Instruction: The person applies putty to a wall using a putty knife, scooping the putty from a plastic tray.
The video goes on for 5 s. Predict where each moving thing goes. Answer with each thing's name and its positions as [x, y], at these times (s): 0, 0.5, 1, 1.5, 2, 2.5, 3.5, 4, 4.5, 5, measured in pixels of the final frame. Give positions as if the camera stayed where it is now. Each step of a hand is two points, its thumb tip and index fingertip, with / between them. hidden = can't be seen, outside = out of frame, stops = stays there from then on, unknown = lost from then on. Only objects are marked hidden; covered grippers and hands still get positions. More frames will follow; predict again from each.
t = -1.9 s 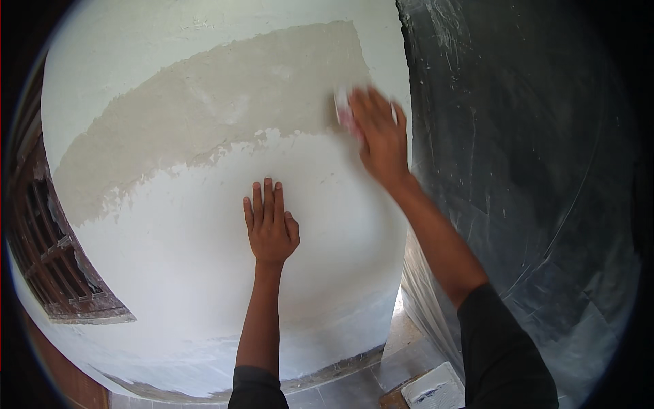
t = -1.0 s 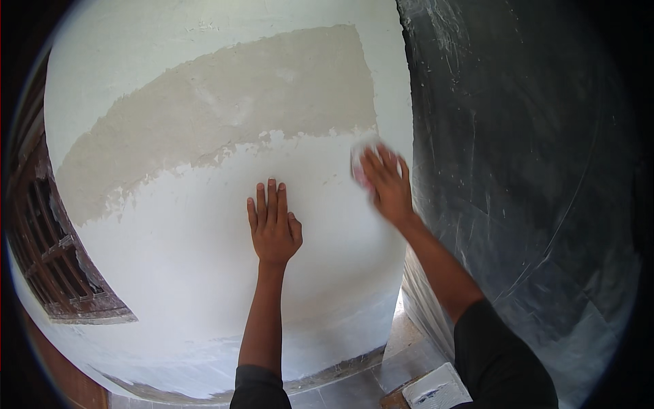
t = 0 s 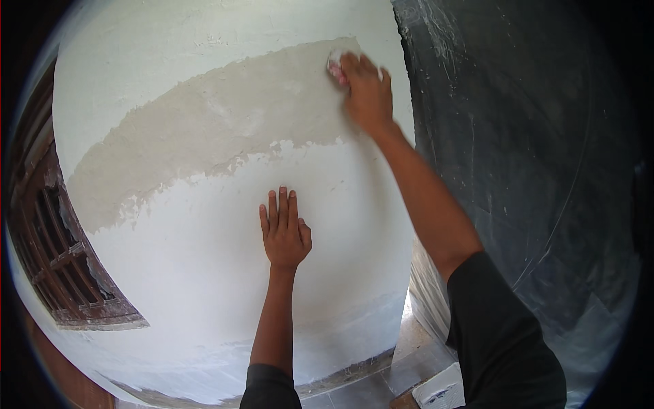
red plastic putty knife: [339, 67] [345, 54] [355, 112] [352, 201] [329, 192] [343, 80] [446, 401] [447, 397] outside outside
right hand: [354, 93]/[342, 65] [360, 82]/[343, 53] [368, 132]/[355, 108] [366, 204]/[352, 186] [345, 198]/[327, 178] [360, 100]/[342, 75] [452, 403]/[446, 399] [451, 404]/[445, 397] outside outside

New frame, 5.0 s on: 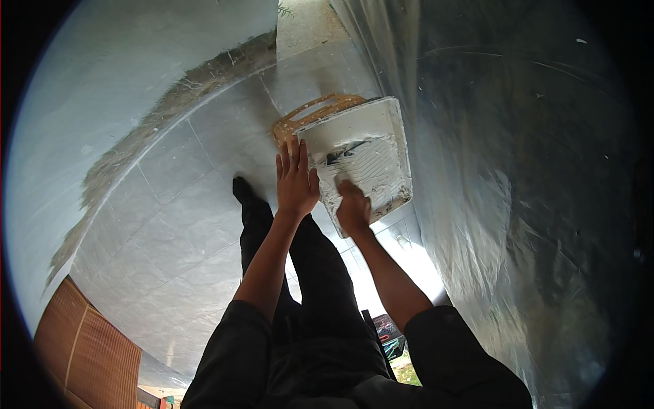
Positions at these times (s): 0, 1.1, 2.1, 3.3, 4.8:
red plastic putty knife: [342, 183] [320, 183] [340, 177] [343, 178] [499, 72]
right hand: [347, 196]/[342, 187] [332, 194]/[324, 186] [350, 187]/[340, 181] [354, 194]/[344, 183] [518, 100]/[506, 48]

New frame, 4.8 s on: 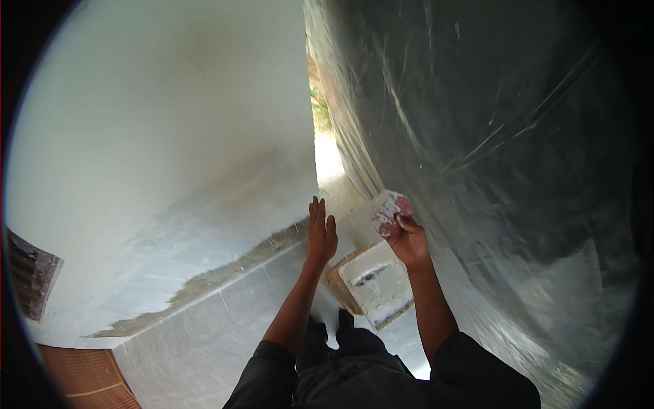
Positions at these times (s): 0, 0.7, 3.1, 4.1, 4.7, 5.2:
red plastic putty knife: [391, 213] hidden hidden outside [346, 160] [388, 294]
left hand: [329, 217]/[320, 199] [177, 12]/outside [182, 30]/outside [179, 31]/outside [253, 156]/[246, 115] [353, 301]/[345, 276]

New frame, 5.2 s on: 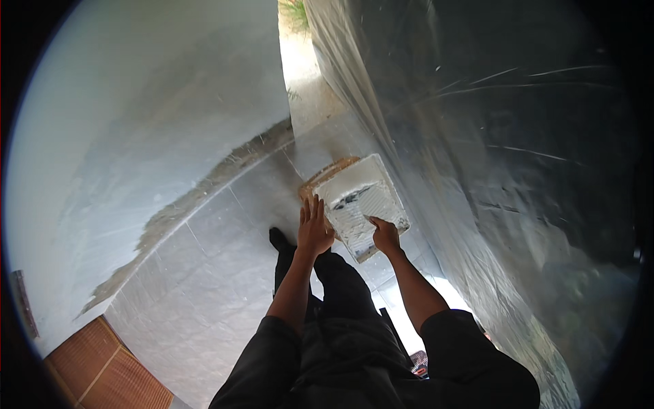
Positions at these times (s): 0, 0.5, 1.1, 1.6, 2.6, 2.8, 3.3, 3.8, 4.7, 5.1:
red plastic putty knife: [370, 220] [339, 212] [340, 215] [348, 221] [350, 235] [361, 222] [358, 156] hidden hidden hidden
right hand: [377, 228]/[369, 216] [344, 220]/[337, 212] [341, 224]/[337, 214] [352, 229]/[348, 221] [357, 237]/[352, 233] [369, 227]/[363, 215] [366, 165]/[365, 140] unknown

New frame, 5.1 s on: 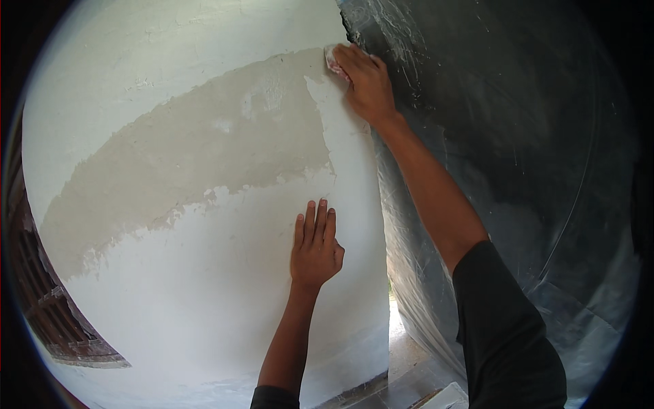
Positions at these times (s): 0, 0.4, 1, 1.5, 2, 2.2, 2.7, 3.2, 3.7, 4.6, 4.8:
red plastic putty knife: [335, 60] [337, 57] [336, 131] [338, 148] [340, 152] [346, 77] [403, 309] outside outside outside outside
right hand: [353, 77]/[338, 53] [349, 70]/[341, 49] [347, 134]/[335, 112] [352, 154]/[336, 133] [349, 158]/[337, 136] [365, 97]/[344, 66] [416, 313]/[397, 308] outside outside outside outside

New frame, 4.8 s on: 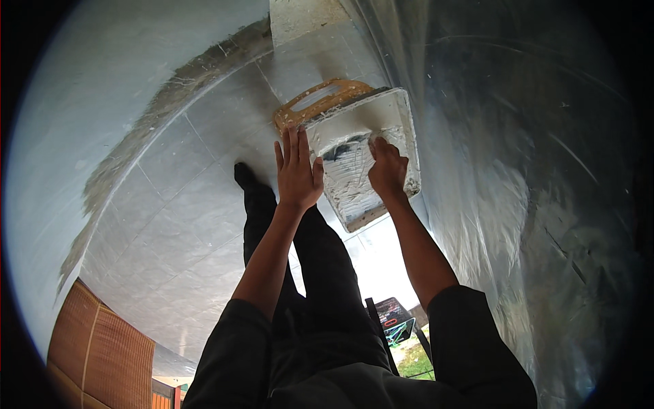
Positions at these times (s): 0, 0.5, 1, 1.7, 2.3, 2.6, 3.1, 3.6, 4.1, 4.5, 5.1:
red plastic putty knife: [373, 141] [390, 157] [375, 140] [379, 182] hidden hidden hidden hidden hidden hidden hidden
right hand: [372, 163]/[370, 145] [389, 173]/[388, 165] [378, 157]/[373, 141] [386, 189]/[381, 163] unknown

